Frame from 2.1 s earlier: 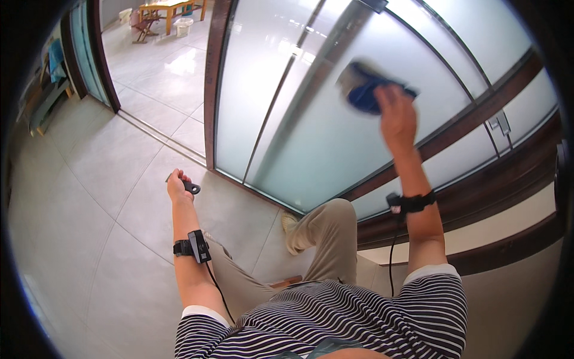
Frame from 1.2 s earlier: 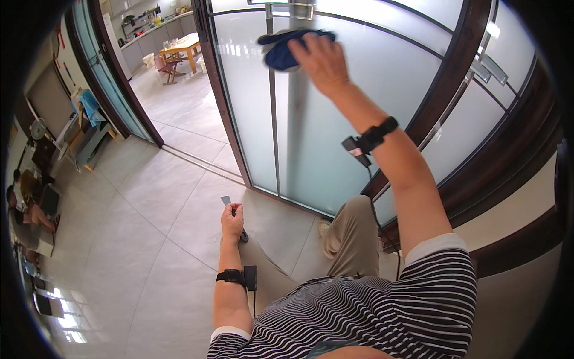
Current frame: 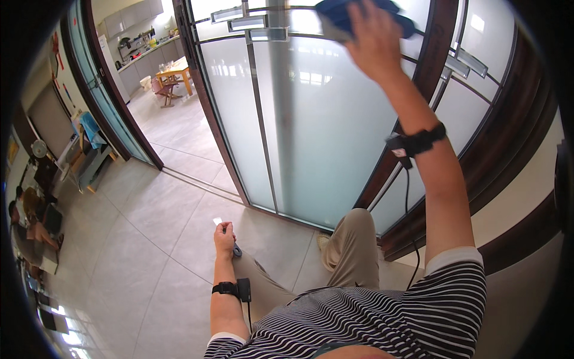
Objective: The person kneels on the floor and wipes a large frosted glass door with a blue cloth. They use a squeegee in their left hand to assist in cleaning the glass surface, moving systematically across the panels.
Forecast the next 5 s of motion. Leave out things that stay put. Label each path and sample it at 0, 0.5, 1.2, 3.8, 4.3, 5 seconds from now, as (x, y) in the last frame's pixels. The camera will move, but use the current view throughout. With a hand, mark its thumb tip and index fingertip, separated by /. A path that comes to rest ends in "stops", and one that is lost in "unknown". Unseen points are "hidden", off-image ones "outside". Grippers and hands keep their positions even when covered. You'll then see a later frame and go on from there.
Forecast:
blue and gray cloth: (357, 18) (376, 52) (396, 103) (423, 48) hidden hidden
right hand: (355, 37)/(356, 6) outside (408, 107)/(402, 94) (427, 59)/(442, 38) unknown

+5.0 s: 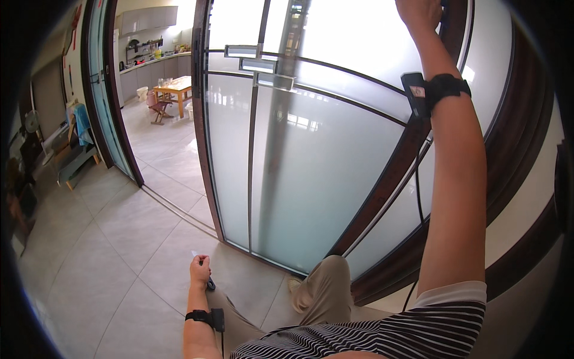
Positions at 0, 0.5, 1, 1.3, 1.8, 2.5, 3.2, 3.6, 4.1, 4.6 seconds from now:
blue and gray cloth: hidden (305, 98) (305, 3) (273, 61) (269, 66) (356, 108) (328, 167) (315, 192) (287, 251) (315, 257)
black-handled scraper: (204, 269) (208, 267) (210, 265) (206, 267) (208, 267) (207, 267) (207, 262) (204, 275) (197, 304) (215, 294)
left hand: (211, 255)/(211, 256) (211, 255)/(212, 256) (213, 256)/(213, 256) (211, 257)/(211, 257) (212, 256)/(213, 256) (210, 257)/(211, 256) (209, 253)/(209, 252) (203, 265)/(202, 262) (203, 294)/(199, 292) (225, 289)/(219, 282)
right hand: outside (317, 93)/(298, 86) (305, 14)/outside (285, 60)/(267, 50) (283, 68)/(264, 54) (365, 120)/(353, 93) unknown

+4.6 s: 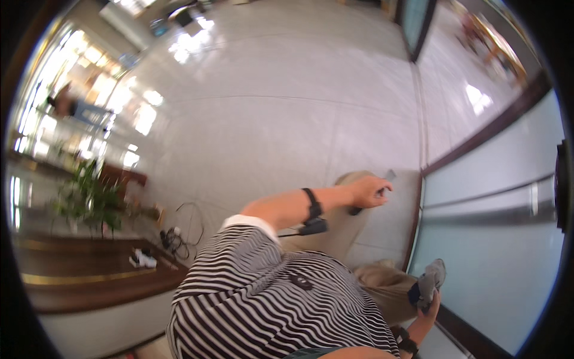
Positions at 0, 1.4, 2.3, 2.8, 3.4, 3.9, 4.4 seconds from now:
blue and gray cloth: (428, 285) (484, 225) hidden hidden hidden hidden hidden
right hand: (434, 296)/(438, 288) (487, 231)/(486, 227) unknown

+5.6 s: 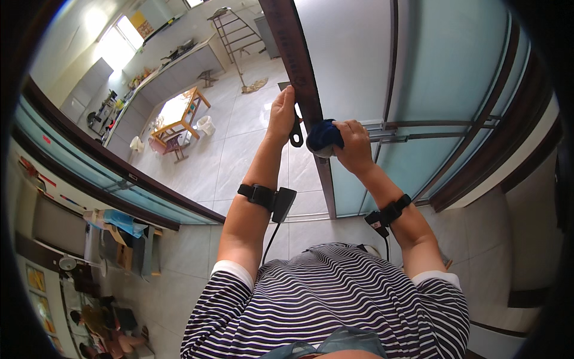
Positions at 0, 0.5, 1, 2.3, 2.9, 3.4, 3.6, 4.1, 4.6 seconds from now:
blue and gray cloth: (325, 138) (285, 74) hidden (298, 115) (243, 6) hidden hidden hidden hidden
black-handled scraper: (292, 116) (292, 122) (298, 116) (284, 121) (278, 121) (286, 114) (283, 112) (280, 111) (279, 115)
left hand: (290, 85)/(303, 92) (298, 94)/(305, 97) (316, 100)/(307, 87) (259, 86)/(300, 87) (279, 94)/(286, 89) (296, 95)/(291, 93) (295, 93)/(291, 92) (293, 93)/(289, 92) (291, 97)/(287, 93)
right hand: (335, 142)/(334, 124) (296, 59)/(282, 49) unknown

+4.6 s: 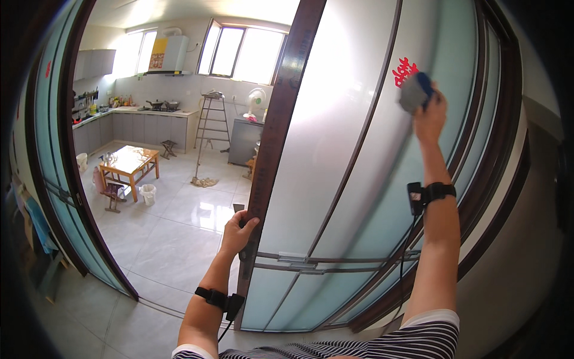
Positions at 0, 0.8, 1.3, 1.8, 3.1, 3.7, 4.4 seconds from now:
blue and gray cloth: (416, 92) (424, 11) (288, 196) (380, 33) (326, 187) (425, 107) (422, 87)
black-handled scraper: (240, 231) (239, 232) (234, 232) (239, 234) (228, 236) stops
left hand: (256, 220)/(253, 215) (255, 221)/(251, 215) (248, 218)/(245, 212) (253, 219)/(250, 213) (237, 219)/(237, 216) stops
right hand: (420, 103)/(433, 84) (416, 13)/(433, 16) (303, 190)/(283, 184) (377, 32)/(389, 11) (328, 192)/(325, 186) (421, 111)/(439, 99) (417, 97)/(431, 87)

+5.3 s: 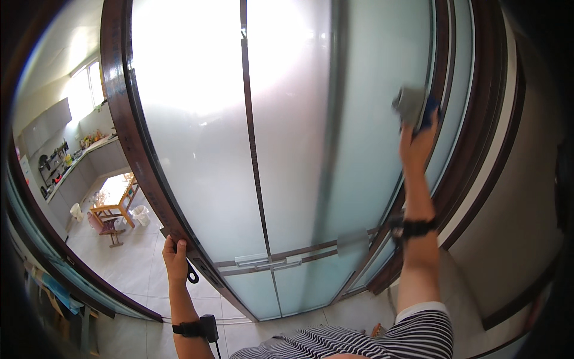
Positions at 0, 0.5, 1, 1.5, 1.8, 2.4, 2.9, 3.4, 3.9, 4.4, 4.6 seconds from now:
blue and gray cloth: (415, 108) (361, 151) outside (398, 53) (411, 99) (361, 172) (321, 243) (330, 117) (385, 234) (413, 202) (416, 151)
right hand: (399, 123)/(420, 111) (359, 163)/(372, 138) outside outside (404, 113)/(420, 95) (359, 183)/(380, 163) (330, 239)/(327, 231) (338, 135)/(351, 109) (380, 234)/(380, 233) (409, 207)/(422, 204) (406, 168)/(423, 153)

